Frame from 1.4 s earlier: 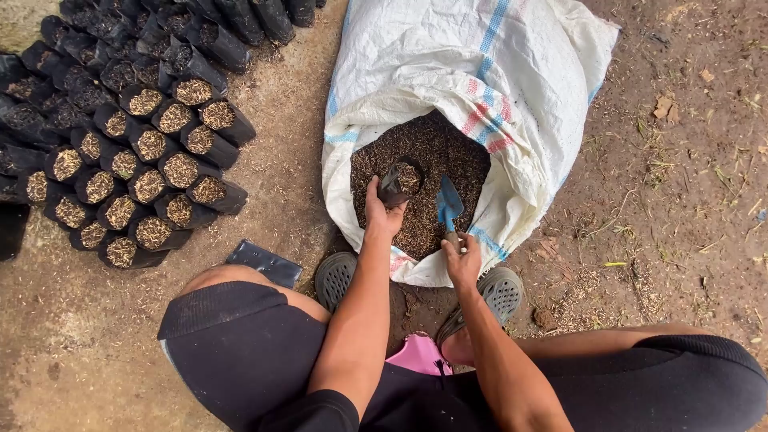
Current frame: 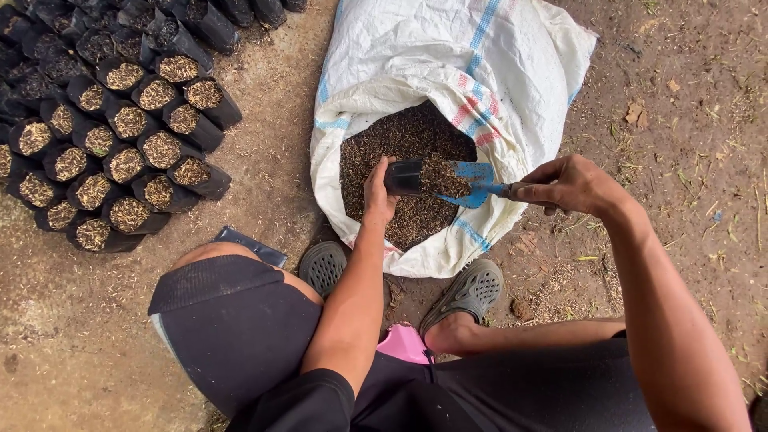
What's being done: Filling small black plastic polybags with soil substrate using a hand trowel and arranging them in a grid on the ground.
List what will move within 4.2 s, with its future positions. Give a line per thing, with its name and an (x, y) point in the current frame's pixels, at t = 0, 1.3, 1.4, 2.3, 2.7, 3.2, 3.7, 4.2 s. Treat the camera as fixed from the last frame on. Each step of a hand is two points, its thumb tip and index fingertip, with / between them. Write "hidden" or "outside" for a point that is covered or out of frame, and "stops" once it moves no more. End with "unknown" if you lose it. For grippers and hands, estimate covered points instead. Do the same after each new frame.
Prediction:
soil-filled black polybag: (406, 178) (417, 178) (426, 181) (440, 183) (450, 181) (447, 175) (448, 167) (441, 181)
blue hand trowel: (482, 185) (453, 191) stops
left hand: (386, 156)/(393, 158) (406, 149)/(431, 164) (415, 151)/(434, 167) (400, 155)/(437, 175) (389, 157)/(438, 159) (425, 155)/(455, 174) (439, 150)/(444, 172) (398, 157)/(446, 146)
right hand: (516, 196)/(519, 186) (418, 208)/(462, 156) (411, 217)/(454, 161) (418, 199)/(451, 167) (420, 198)/(452, 173) (420, 199)/(466, 158) (444, 186)/(515, 151) (421, 194)/(454, 164)

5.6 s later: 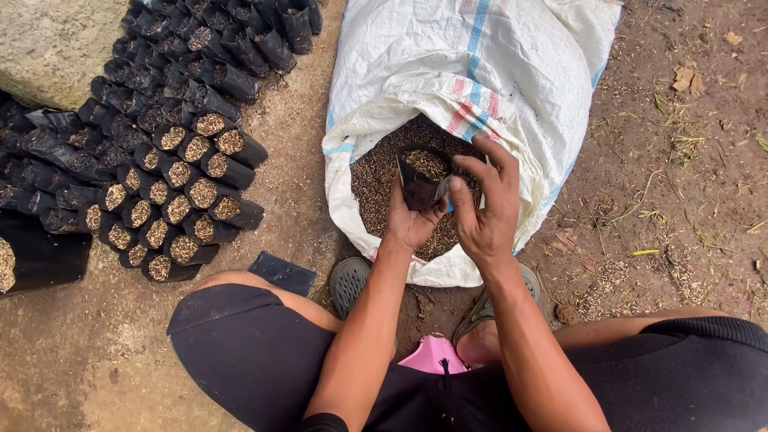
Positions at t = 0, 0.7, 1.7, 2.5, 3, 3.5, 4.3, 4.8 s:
soil-filled black polybag: (424, 178) (427, 192) (394, 192) (412, 195) (411, 189) (409, 184) (422, 194) (423, 198)
blue hand trowel: (449, 204) hidden (482, 174) (480, 185) (495, 183) (456, 192) (444, 206) hidden
left hand: (399, 163)/(425, 181) (410, 175)/(433, 177) (371, 184)/(383, 189) (394, 179)/(407, 174) (388, 179)/(402, 180) (392, 178)/(408, 177) (402, 167)/(438, 174) (406, 177)/(428, 177)
right hand: (455, 178)/(455, 159) (439, 178)/(433, 173) (514, 193)/(522, 181) (531, 194)/(528, 178) (559, 209)/(550, 183) (470, 224)/(485, 194) (402, 236)/(442, 159) (400, 230)/(441, 155)

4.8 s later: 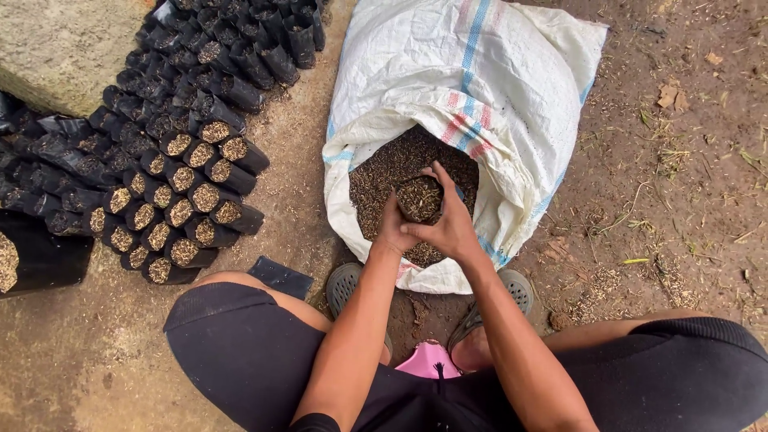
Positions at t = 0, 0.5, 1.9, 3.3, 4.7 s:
soil-filled black polybag: (420, 200) (425, 202) (426, 200) (436, 171) (263, 194)
left hand: (404, 182)/(425, 181) (386, 165)/(421, 180) (409, 184)/(436, 182) (414, 141)/(441, 158) (279, 215)/(276, 217)
right hand: (397, 230)/(437, 159) (404, 212)/(436, 175) (405, 230)/(445, 166) (420, 188)/(454, 156) (278, 205)/(259, 180)

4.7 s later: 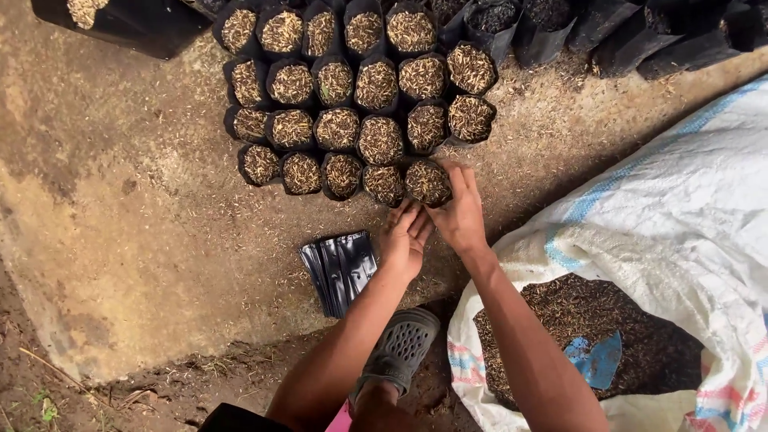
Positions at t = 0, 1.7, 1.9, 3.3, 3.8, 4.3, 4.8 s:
empty black polybag: hidden hidden hidden (383, 249) (442, 269) (738, 416) outside
left hand: (416, 208)/(409, 201) (589, 397)/(590, 372) (597, 395)/(599, 361) (367, 253)/(360, 239) (388, 256)/(379, 236) outside outside

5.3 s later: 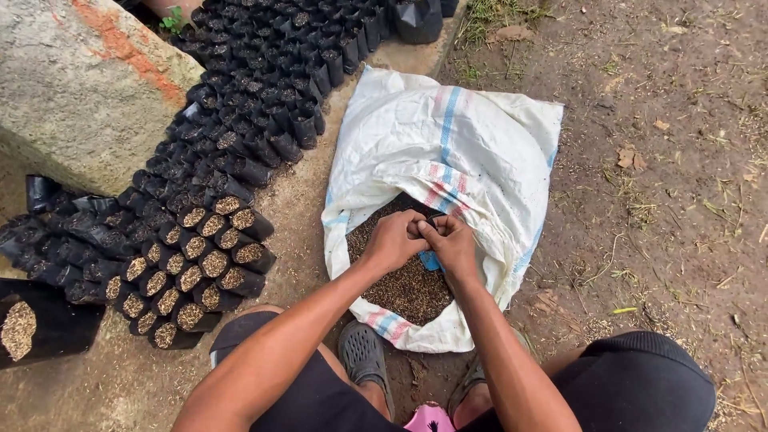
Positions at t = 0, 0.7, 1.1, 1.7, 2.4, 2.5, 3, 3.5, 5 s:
empty black polybag: (427, 224) (415, 192) (423, 208) (407, 219) (406, 236) (405, 233) (408, 229) (406, 226) (418, 227)
left hand: (424, 236)/(424, 220) (406, 225)/(408, 202) (414, 224)/(419, 203) (387, 214)/(393, 210) (380, 242)/(389, 224) (380, 239)/(389, 221) (399, 237)/(398, 220) (385, 225)/(389, 212) (378, 219)/(370, 222)
right hand: (419, 220)/(426, 225) (411, 216)/(414, 214) (415, 214)/(421, 219) (425, 224)/(428, 231) (424, 247)/(422, 232) (424, 244)/(421, 231) (414, 238)/(416, 224) (426, 243)/(421, 224) (430, 238)/(432, 217)

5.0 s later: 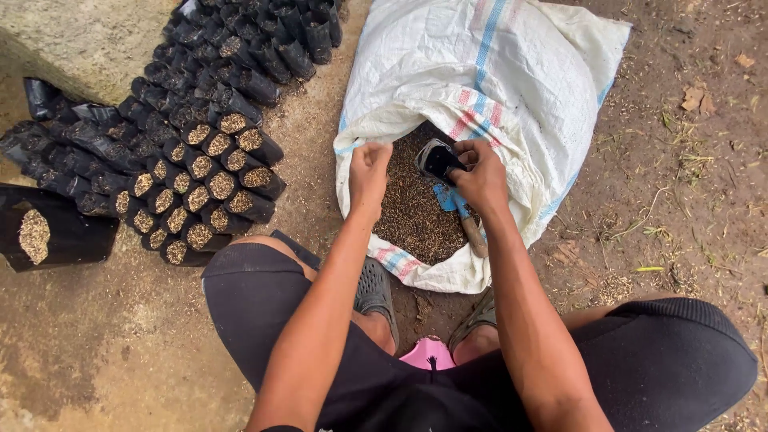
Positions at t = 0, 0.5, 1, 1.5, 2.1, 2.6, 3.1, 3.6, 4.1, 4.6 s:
empty black polybag: (439, 161) (436, 189) (418, 173) (426, 179) (428, 181) (427, 191) (435, 182) (430, 178) (419, 182) (414, 184)
left hand: (395, 148)/(386, 152) (408, 179)/(413, 176) (394, 182)/(394, 179) (399, 175)/(401, 172) (396, 167)/(412, 150) (395, 165)/(420, 156) (415, 161)/(432, 168) (410, 158)/(420, 159) (402, 170)/(413, 180) (402, 172)/(415, 179)
right hand: (451, 175)/(456, 150) (456, 196)/(458, 173) (443, 170)/(446, 177) (425, 186)/(417, 184) (444, 177)/(422, 186) (426, 193)/(417, 197) (424, 192)/(420, 194) (415, 190)/(419, 201) (415, 208)/(417, 201) (406, 216)/(412, 207)

